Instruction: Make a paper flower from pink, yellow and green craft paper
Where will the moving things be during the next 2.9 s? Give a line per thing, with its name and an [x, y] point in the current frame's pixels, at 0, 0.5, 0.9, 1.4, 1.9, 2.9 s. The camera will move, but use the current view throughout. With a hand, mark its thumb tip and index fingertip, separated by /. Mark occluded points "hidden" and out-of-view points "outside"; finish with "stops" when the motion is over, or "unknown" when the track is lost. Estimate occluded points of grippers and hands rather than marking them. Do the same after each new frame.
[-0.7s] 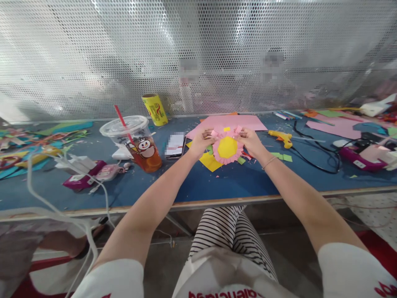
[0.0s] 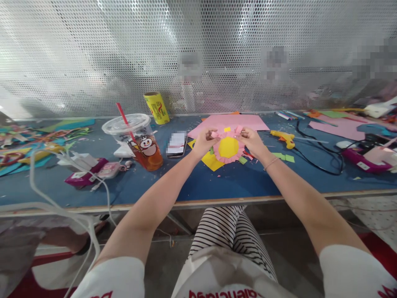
pink paper flower with yellow center: [228, 147] [229, 147] [228, 136] [227, 141] [227, 147] [222, 160]
left hand: [220, 140]/[217, 132] [220, 139]/[219, 135] [215, 136]/[218, 136] [214, 141]/[219, 141] [214, 152]/[221, 154] [208, 136]/[207, 137]
right hand: [235, 137]/[235, 132] [235, 137]/[235, 132] [237, 136]/[237, 135] [235, 143]/[233, 147] [236, 149]/[231, 154] [231, 151]/[234, 151]

